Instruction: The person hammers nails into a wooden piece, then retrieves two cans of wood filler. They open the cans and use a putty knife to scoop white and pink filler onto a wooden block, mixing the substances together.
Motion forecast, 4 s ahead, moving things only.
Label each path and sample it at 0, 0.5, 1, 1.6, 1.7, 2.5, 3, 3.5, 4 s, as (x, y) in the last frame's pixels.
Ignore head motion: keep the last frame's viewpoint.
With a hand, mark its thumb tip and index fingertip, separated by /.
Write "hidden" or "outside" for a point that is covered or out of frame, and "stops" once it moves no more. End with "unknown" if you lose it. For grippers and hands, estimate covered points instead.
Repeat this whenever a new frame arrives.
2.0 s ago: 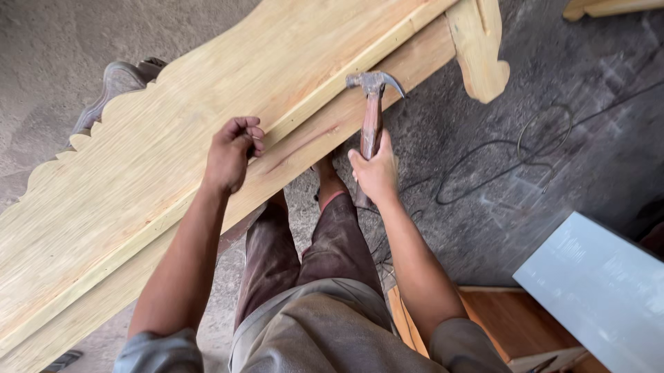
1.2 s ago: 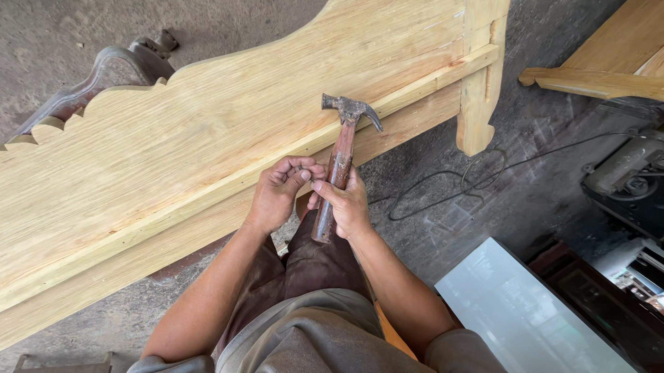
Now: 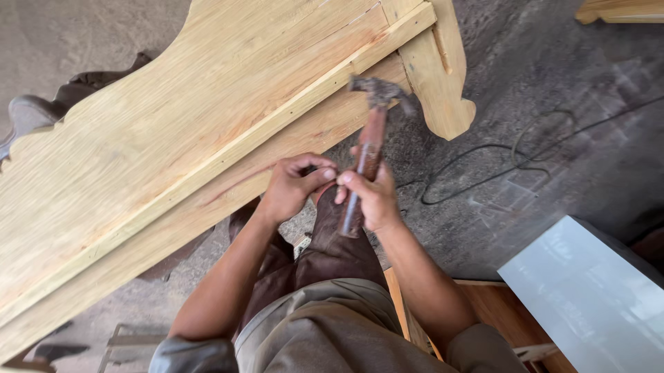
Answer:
claw hammer with wooden handle: (370, 145) (423, 130) (501, 81) (449, 61) (441, 71) (194, 241) (129, 316) (28, 316) outside
small nail: (337, 177) hidden hidden hidden hidden hidden hidden hidden outside
left hand: (330, 173)/(334, 169) (350, 138)/(351, 143) (313, 76)/(309, 84) (299, 94)/(296, 98) (295, 115)/(297, 116) (158, 302)/(160, 294) (77, 341)/(78, 335) outside outside
right hand: (345, 176)/(354, 151) (401, 159)/(414, 146) (461, 93)/(491, 83) (441, 92)/(465, 65) (429, 109)/(453, 84) (208, 261)/(209, 241) (141, 331)/(131, 310) (55, 332)/(37, 310) outside

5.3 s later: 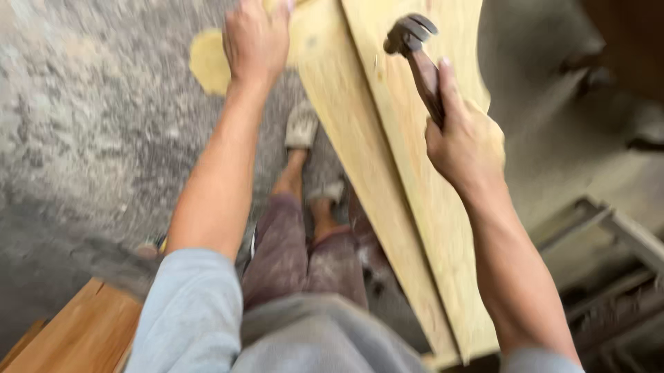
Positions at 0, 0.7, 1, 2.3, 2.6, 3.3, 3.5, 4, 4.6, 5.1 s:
claw hammer with wooden handle: (424, 73) (416, 83) (460, 82) (431, 89) (417, 108) (402, 114) (403, 129) (387, 131) (380, 282) outside
left hand: (289, 7)/outside (312, 17)/(285, 17) unknown
right hand: (436, 118)/(455, 54) (420, 126)/(438, 59) (437, 119)/(468, 66) (427, 130)/(453, 82) (422, 141)/(434, 90) (408, 147)/(427, 100) (396, 161)/(423, 123) (375, 156)/(412, 125) (370, 304)/(391, 280) outside

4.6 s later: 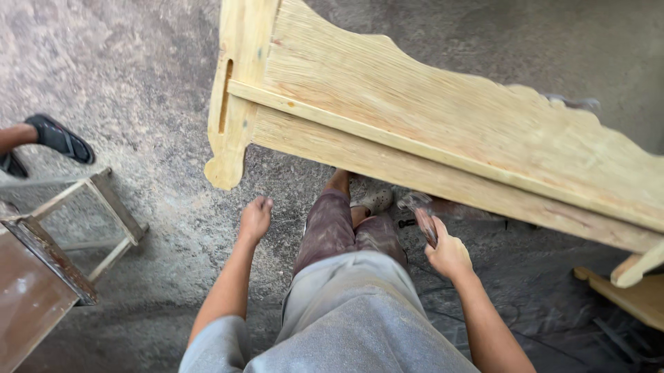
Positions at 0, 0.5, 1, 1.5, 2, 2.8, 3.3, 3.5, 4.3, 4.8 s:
claw hammer with wooden handle: (425, 223) (474, 332) (438, 356) (392, 358) outside outside outside outside outside outside
left hand: (271, 197)/(269, 198) (299, 287)/(298, 288) (289, 282)/(289, 270) (254, 291)/(252, 280) (358, 279)/(357, 268) (531, 262)/(524, 255) (654, 280)/(649, 270) (640, 306)/(637, 296) outside outside
right hand: (428, 244)/(435, 214) (460, 333)/(463, 325) (426, 350)/(432, 343) (383, 354)/(396, 342) outside/(401, 367) outside outside outside outside outside

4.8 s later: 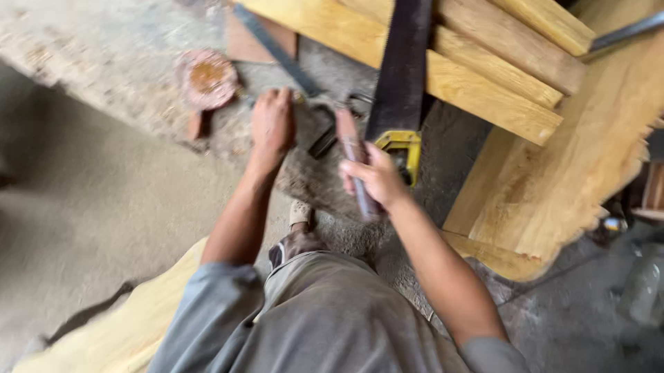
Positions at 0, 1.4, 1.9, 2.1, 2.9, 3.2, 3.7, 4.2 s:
claw hammer with wooden handle: (352, 153) (337, 123) stops
round pink-crusted mixing block: (206, 81) (211, 109) (251, 125) (296, 133) (335, 155) (334, 159) (348, 172) (337, 161)
putty knife: (247, 98) (259, 123) (321, 164) (332, 147) (374, 187) (388, 193) (388, 193) (394, 214)
left hand: (285, 104)/(286, 100) (216, 152)/(203, 152) (245, 159)/(233, 163) (284, 167)/(270, 168) (325, 189)/(310, 190) (319, 192)/(310, 189) (328, 197)/(329, 189) (324, 189)/(324, 188)
right hand: (345, 167)/(347, 156) (264, 134)/(272, 132) (329, 182)/(325, 163) (343, 176)/(344, 152) (382, 212)/(385, 188) (398, 216)/(398, 200) (406, 222)/(401, 204) (408, 238)/(405, 221)

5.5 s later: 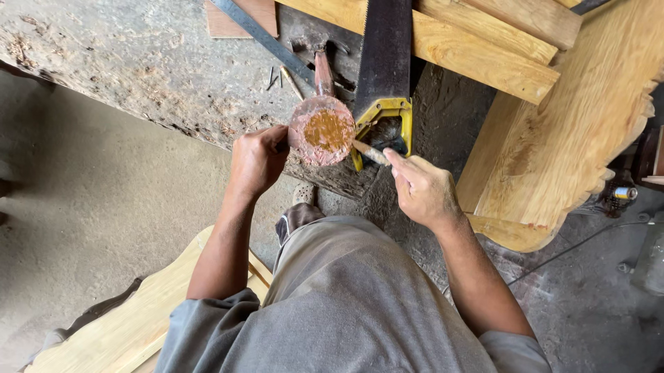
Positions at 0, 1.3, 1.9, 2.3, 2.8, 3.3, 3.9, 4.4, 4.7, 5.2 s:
round pink-crusted mixing block: (322, 131) (191, 81) (184, 71) hidden hidden hidden hidden hidden hidden hidden
putty knife: (370, 152) (423, 166) (481, 276) outside outside (563, 310) (631, 228) outside outside outside
left hand: (282, 138)/(283, 143) (196, 117)/(193, 120) (211, 111)/(184, 119) (352, 281)/(342, 277) (500, 269)/(491, 255) (532, 256)/(521, 245) (555, 177)/(542, 172) (604, 101)/(591, 99) (648, 44)/(638, 40) outside
right hand: (398, 169)/(388, 149) (437, 182)/(434, 173) (485, 295)/(487, 287) outside outside (554, 359)/(549, 358) (632, 226)/(628, 227) outside outside outside

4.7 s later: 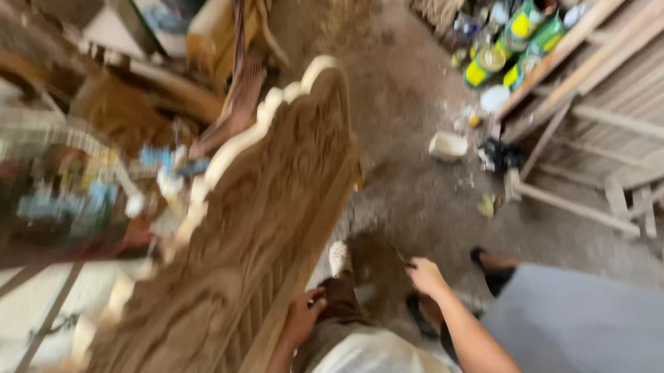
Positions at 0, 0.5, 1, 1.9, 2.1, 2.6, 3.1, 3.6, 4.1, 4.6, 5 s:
putty knife: (403, 259) (483, 176) (497, 2) outside outside outside outside (390, 11) (370, 157) (341, 362) hidden
blue-label filler can: hidden hidden hidden outside outside outside outside (473, 31) (464, 175) outside outside
yellow-and-black filler can: hidden hidden hidden outside outside outside outside (398, 2) (403, 151) (353, 345) outside
left hand: (322, 304)/(320, 293) (398, 112)/(396, 107) outside outside outside outside outside (463, 24)/(481, 42) (457, 181)/(480, 200) outside outside
right hand: (406, 271)/(409, 267) (478, 182)/(477, 185) (490, 10)/(495, 15) outside outside outside outside outside/(382, 18) (398, 138)/(387, 177) (358, 328)/(327, 363) outside

